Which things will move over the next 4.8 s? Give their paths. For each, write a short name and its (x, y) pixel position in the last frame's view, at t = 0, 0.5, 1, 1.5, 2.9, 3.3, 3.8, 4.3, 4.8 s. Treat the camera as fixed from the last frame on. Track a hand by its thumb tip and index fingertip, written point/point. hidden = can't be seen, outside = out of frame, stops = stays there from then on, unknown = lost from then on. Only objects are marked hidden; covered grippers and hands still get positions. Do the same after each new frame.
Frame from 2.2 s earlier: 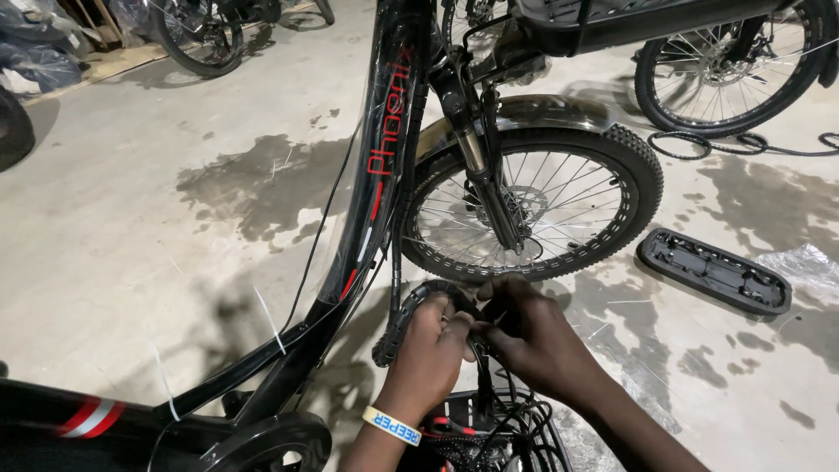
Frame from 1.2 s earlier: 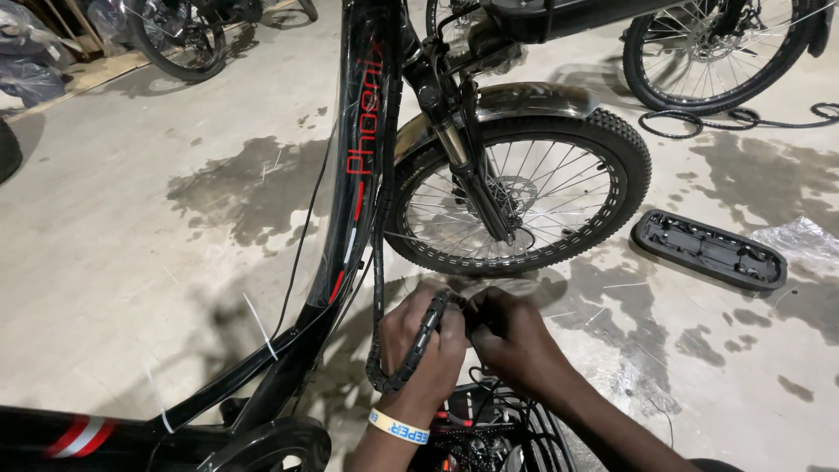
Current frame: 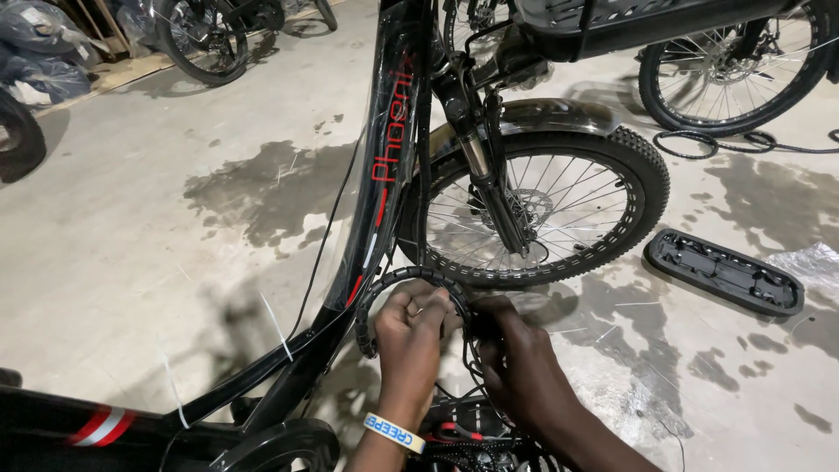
black spiral-wrapped cable bundle: (400, 274) (396, 278) (398, 277) (401, 306) (404, 315) (410, 319) (398, 310) (388, 303) (399, 305)
left hand: (443, 295)/(438, 290) (448, 297)/(447, 304) (454, 300)/(462, 292) (458, 311)/(465, 313) (454, 316)/(463, 308) (449, 319)/(460, 305) (443, 306)/(432, 337) (434, 303)/(431, 330) (442, 300)/(438, 304)
right hand: (504, 364)/(472, 308) (495, 344)/(470, 309) (507, 354)/(462, 316) (469, 331)/(466, 314) (487, 351)/(481, 326) (489, 338)/(493, 310) (489, 350)/(473, 325) (481, 341)/(466, 324) (468, 332)/(467, 324)

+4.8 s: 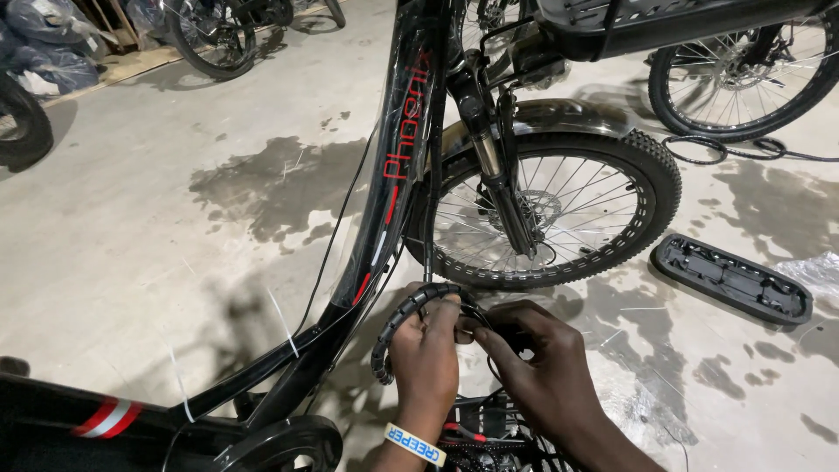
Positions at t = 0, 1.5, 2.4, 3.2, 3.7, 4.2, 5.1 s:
black spiral-wrapped cable bundle: (409, 304) (431, 326) (427, 333) (418, 327) (422, 329) (417, 328) (400, 323)
left hand: (452, 301)/(448, 304) (480, 327)/(490, 289) (476, 328)/(493, 298) (466, 326)/(480, 298) (472, 326)/(492, 299) (465, 330)/(483, 297) (452, 333)/(469, 284)
right hand: (478, 333)/(477, 325) (493, 333)/(486, 322) (511, 359)/(486, 319) (485, 341)/(480, 321) (501, 345)/(486, 326) (511, 364)/(478, 319) (519, 357)/(472, 313)

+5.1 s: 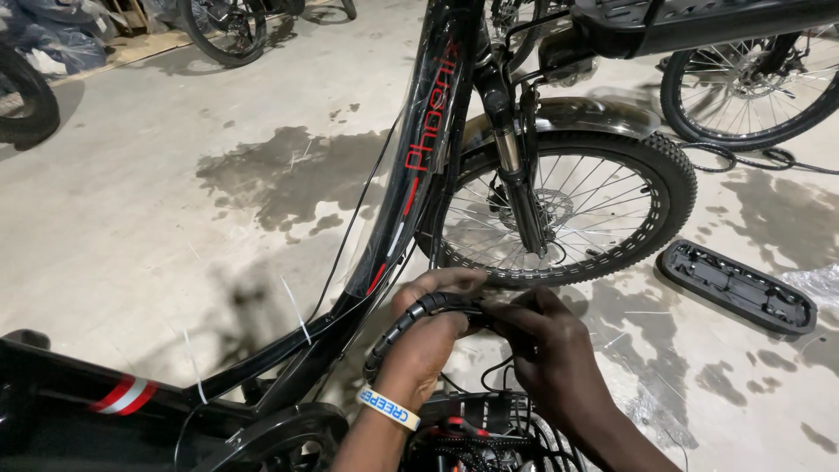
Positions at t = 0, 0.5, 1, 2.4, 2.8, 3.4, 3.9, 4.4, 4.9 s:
black spiral-wrapped cable bundle: (413, 313) (416, 301) (426, 290) (417, 296) (418, 300) (413, 293) (420, 290) (425, 281) (415, 267)
left hand: (465, 326)/(484, 278) (464, 324)/(470, 278) (477, 309)/(493, 304) (484, 311)/(499, 298) (494, 305)/(505, 298) (494, 310)/(496, 293) (493, 318)/(507, 299) (480, 302)/(467, 317) (464, 283)/(483, 284)
right hand: (530, 353)/(485, 307) (492, 330)/(508, 332) (497, 325)/(503, 312) (500, 318)/(503, 310) (502, 315)/(516, 312) (505, 316)/(512, 314) (508, 320)/(524, 321) (527, 322)/(518, 299) (497, 334)/(492, 307)

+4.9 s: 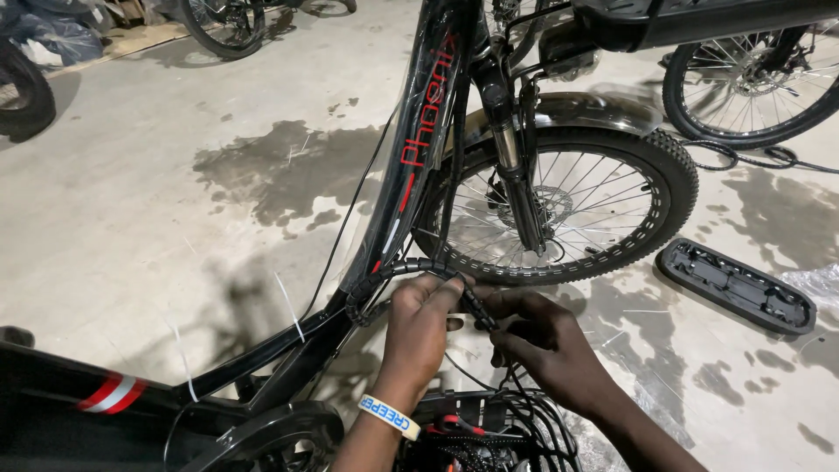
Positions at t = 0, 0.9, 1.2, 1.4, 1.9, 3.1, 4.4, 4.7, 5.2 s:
black spiral-wrapped cable bundle: (409, 265) (416, 280) (420, 274) (418, 270) (422, 271) (429, 283) (431, 280) (423, 274) (468, 232)
left hand: (458, 282)/(477, 283) (483, 281)/(506, 299) (474, 281)/(482, 267) (466, 279)/(478, 278) (479, 281)/(446, 319) (504, 297)/(458, 337) (484, 293)/(480, 310) (481, 282)/(468, 310) (516, 310)/(524, 299)
right hand: (491, 334)/(486, 307) (488, 320)/(475, 324) (505, 306)/(486, 333) (504, 309)/(482, 335) (488, 336)/(490, 312) (494, 344)/(504, 329) (500, 330)/(489, 319) (482, 340)/(479, 324) (519, 297)/(528, 285)

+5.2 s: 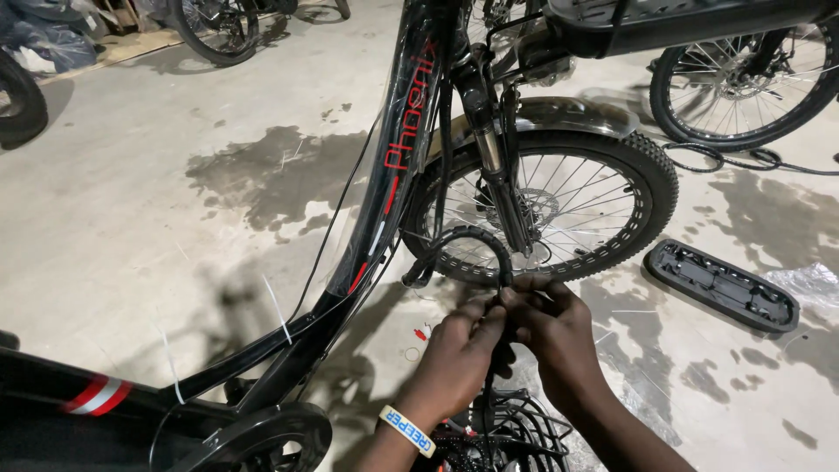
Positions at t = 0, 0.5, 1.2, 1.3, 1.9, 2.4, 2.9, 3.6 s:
black spiral-wrapped cable bundle: (456, 233) (464, 230) (471, 254) (472, 252) (480, 261) (475, 272) (479, 255) (491, 246)
left hand: (502, 309)/(511, 299) (482, 314)/(491, 305) (469, 332)/(475, 325) (470, 331)/(472, 320) (483, 337)/(484, 342) (484, 351)/(458, 366) (485, 340)/(487, 332) (477, 322)/(484, 318)
right hand: (507, 297)/(516, 285) (493, 309)/(494, 288) (480, 329)/(486, 315) (487, 328)/(486, 312) (483, 342)/(492, 338) (507, 355)/(500, 343) (480, 337)/(489, 328) (486, 331)/(497, 330)

